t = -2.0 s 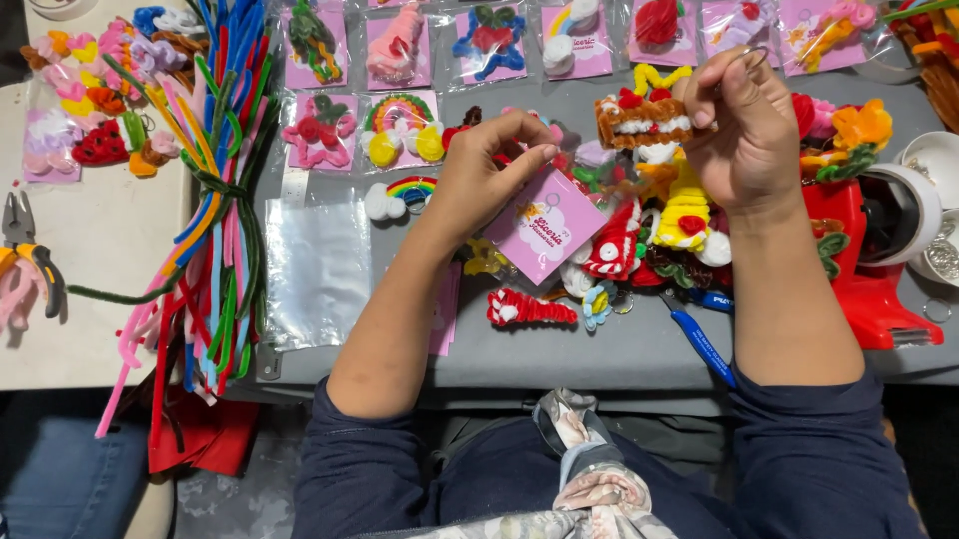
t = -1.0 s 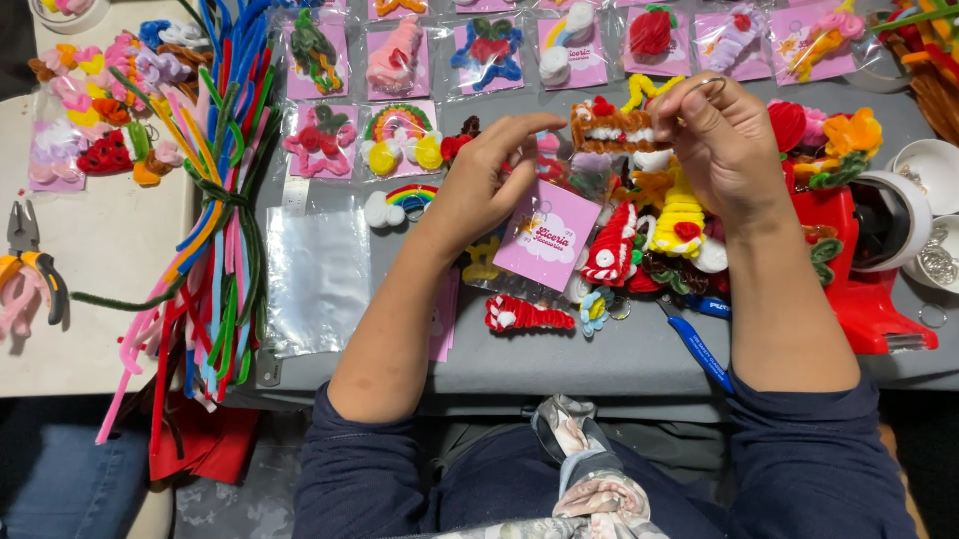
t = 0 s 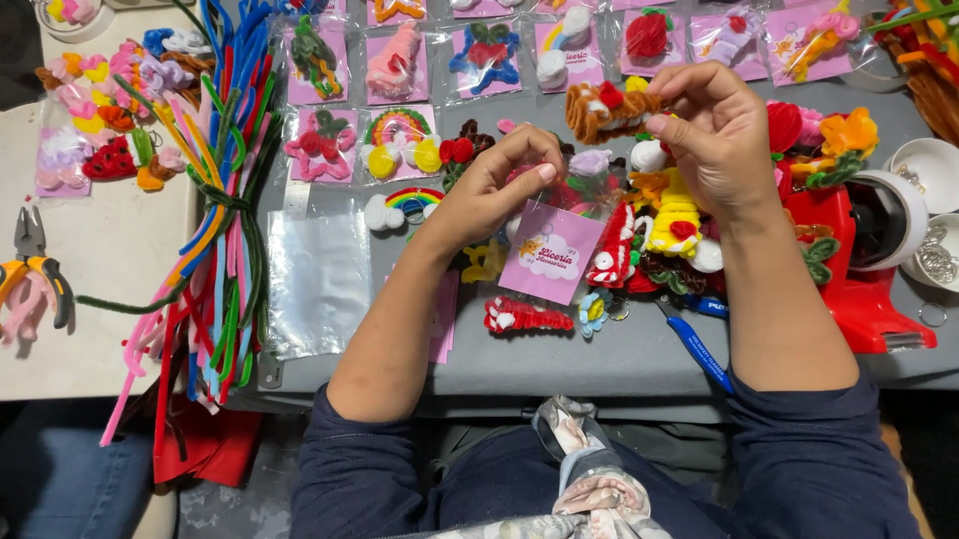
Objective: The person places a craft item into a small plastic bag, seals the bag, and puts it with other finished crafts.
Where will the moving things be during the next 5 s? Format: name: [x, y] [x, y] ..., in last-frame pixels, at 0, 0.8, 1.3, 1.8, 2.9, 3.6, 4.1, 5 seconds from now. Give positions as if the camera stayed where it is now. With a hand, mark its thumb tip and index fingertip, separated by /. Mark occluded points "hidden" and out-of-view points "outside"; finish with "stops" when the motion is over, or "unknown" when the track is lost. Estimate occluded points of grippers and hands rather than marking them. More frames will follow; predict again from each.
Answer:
brown pipe-cleaner cake slice keychain: [608, 111] [602, 154] [595, 152] [562, 200] [547, 212] [604, 116] [600, 115] [558, 125]
small clear plastic bag with pink card: [554, 240] [545, 248] [538, 241] [536, 261] [514, 263] [557, 145] [553, 135] [543, 138]
left hand: [550, 170]/[560, 175] [557, 176]/[570, 187] [545, 165]/[556, 176] [561, 172]/[574, 179] [548, 167]/[561, 174] [452, 101]/[549, 96] [500, 121]/[527, 110] [498, 113]/[544, 109]
right hand: [648, 123]/[668, 93] [654, 135]/[652, 116] [641, 143]/[661, 134] [599, 175]/[621, 162] [587, 181]/[593, 170] [654, 102]/[681, 85] [636, 118]/[651, 82] [620, 133]/[617, 111]

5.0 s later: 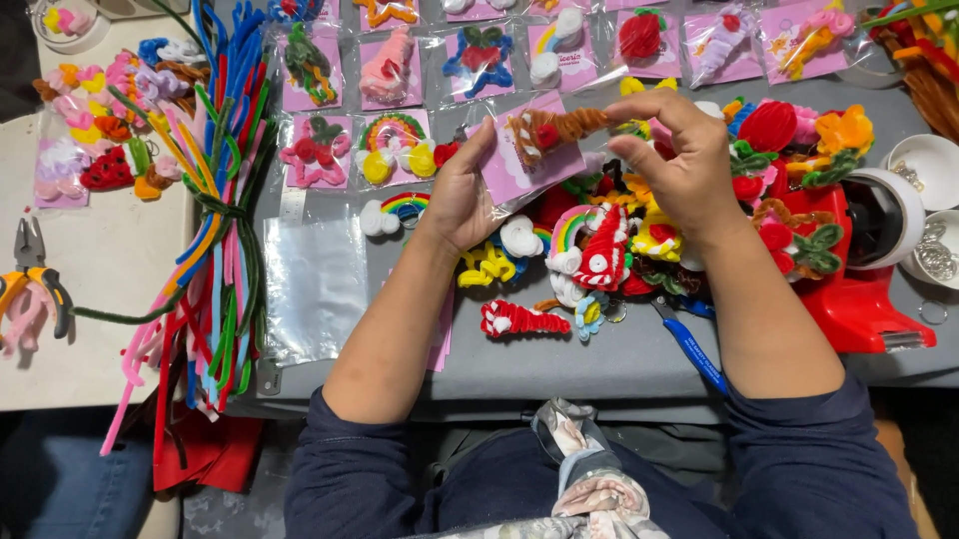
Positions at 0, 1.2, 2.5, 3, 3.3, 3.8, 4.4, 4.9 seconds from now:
brown pipe-cleaner cake slice keychain: [551, 130] [536, 139] [565, 223] [573, 176] [569, 194] [565, 167] [570, 186] [565, 187]
small clear plastic bag with pink card: [536, 144] [530, 140] [550, 212] [553, 169] [564, 186] [563, 153] [565, 180] [562, 179]
left hand: [492, 120]/[538, 114] [537, 157]/[539, 135] [566, 220]/[572, 162] [555, 167]/[546, 124] [520, 135]/[531, 132] [519, 90]/[526, 96] [524, 155]/[514, 144] [518, 185]/[527, 154]
right hand: [613, 138]/[610, 116] [603, 147]/[623, 152] [614, 112]/[595, 97] [614, 114]/[606, 111] [618, 115]/[615, 105] [628, 96]/[653, 75] [627, 143]/[640, 129] [612, 186]/[606, 149]

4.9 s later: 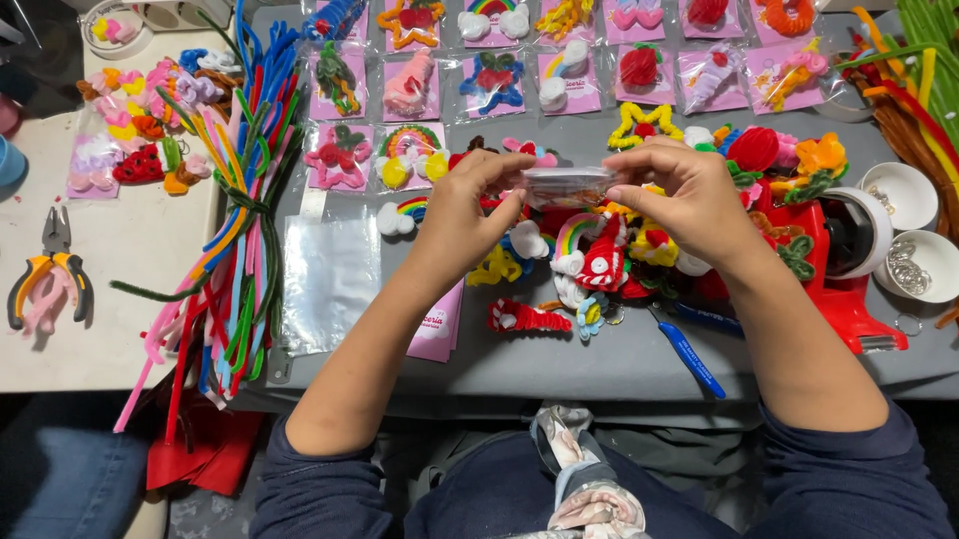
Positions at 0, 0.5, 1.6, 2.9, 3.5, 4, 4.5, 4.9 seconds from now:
brown pipe-cleaner cake slice keychain: [569, 193] [568, 177] [559, 149] hidden hidden hidden hidden hidden
small clear plastic bag with pink card: [566, 186] [562, 168] [550, 149] [583, 164] [581, 185] [585, 189] [564, 181] [551, 173]
left hand: [527, 189]/[537, 162] [542, 165]/[530, 140] [552, 184]/[518, 131] [559, 190]/[561, 174] [545, 169]/[569, 171] [548, 181]/[558, 164] [529, 176]/[541, 161] [514, 172]/[521, 143]
right hand: [611, 194]/[607, 161] [610, 158]/[602, 138] [621, 125]/[617, 129] [594, 205]/[581, 158] [611, 158]/[608, 139] [624, 153]/[617, 153] [928, 266]/[939, 259] [900, 330]/[892, 322]

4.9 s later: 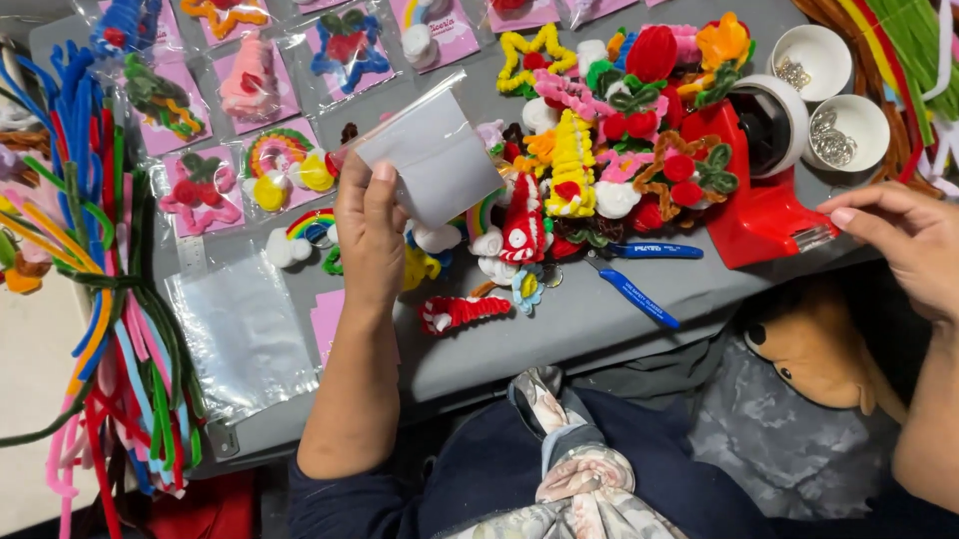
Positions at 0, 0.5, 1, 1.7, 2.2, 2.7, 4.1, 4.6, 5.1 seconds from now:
small clear plastic bag with pink card: [429, 156] [432, 157] [439, 159] [438, 158] [413, 147] [420, 140] [409, 142] [414, 152] [410, 153]
left hand: [382, 170]/[384, 128] [384, 169]/[390, 131] [392, 169]/[402, 137] [390, 171]/[400, 136] [373, 163]/[378, 182] [387, 163]/[377, 122] [377, 156]/[390, 153] [419, 157]/[389, 136] [416, 157]/[381, 119]
right hand: [836, 211]/[827, 203] [828, 219]/[826, 219] [846, 241]/[844, 240] [782, 272]/[790, 286] [635, 207]/[629, 206] [435, 131]/[440, 132] [435, 124]/[438, 116] [454, 114]/[436, 99] [448, 125]/[407, 136]

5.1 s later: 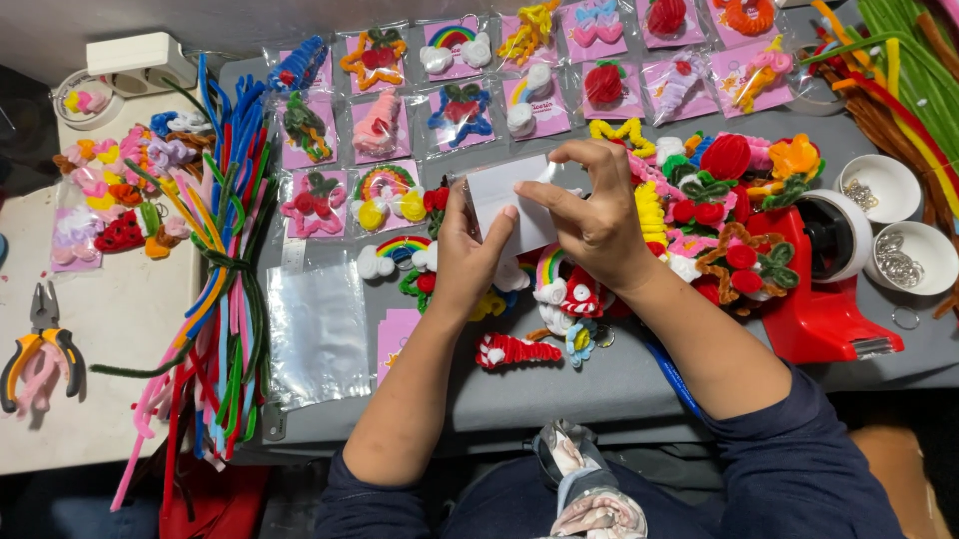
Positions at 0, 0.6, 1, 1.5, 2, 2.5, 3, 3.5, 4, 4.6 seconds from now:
left hand: [514, 207]/[491, 173] [514, 208]/[492, 173] [510, 204]/[486, 170] [512, 202]/[495, 178] [505, 206]/[482, 178] [521, 217]/[501, 186] [512, 213]/[500, 187] [514, 209]/[504, 192] [513, 204]/[500, 187] [474, 207]/[506, 177]
right hand: [549, 186]/[516, 189] [548, 185]/[527, 201] [555, 180]/[533, 171] [556, 176]/[547, 173] [558, 182]/[566, 170] [546, 192]/[544, 192] [539, 199]/[537, 193] [533, 206]/[531, 202] [537, 206]/[533, 207] [542, 193]/[546, 210]

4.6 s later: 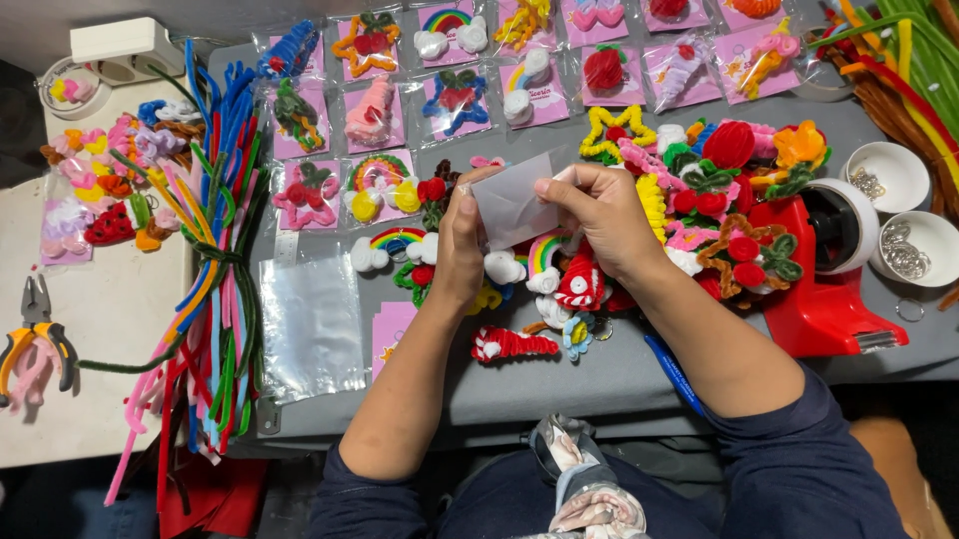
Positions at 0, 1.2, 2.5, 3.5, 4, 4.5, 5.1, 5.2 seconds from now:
brown pipe-cleaner cake slice keychain: hidden hidden [514, 181] [522, 220] [514, 230] [527, 240] [534, 105] [524, 110]
small clear plastic bag with pink card: [515, 201] [507, 199] [514, 183] [514, 219] [511, 227] [524, 237] [532, 97] [524, 100]
left hand: [466, 199]/[501, 167] [492, 191]/[490, 167] [490, 202]/[482, 164] [483, 197]/[488, 219] [463, 197]/[488, 227] [484, 208]/[496, 237] [527, 234]/[515, 211] [529, 238]/[513, 217]
right hand: [537, 184]/[541, 201] [522, 201]/[558, 212] [526, 194]/[542, 103] [548, 266]/[556, 164] [535, 278]/[544, 163] [555, 210]/[552, 158] [564, 61]/[560, 58] [555, 67]/[548, 65]

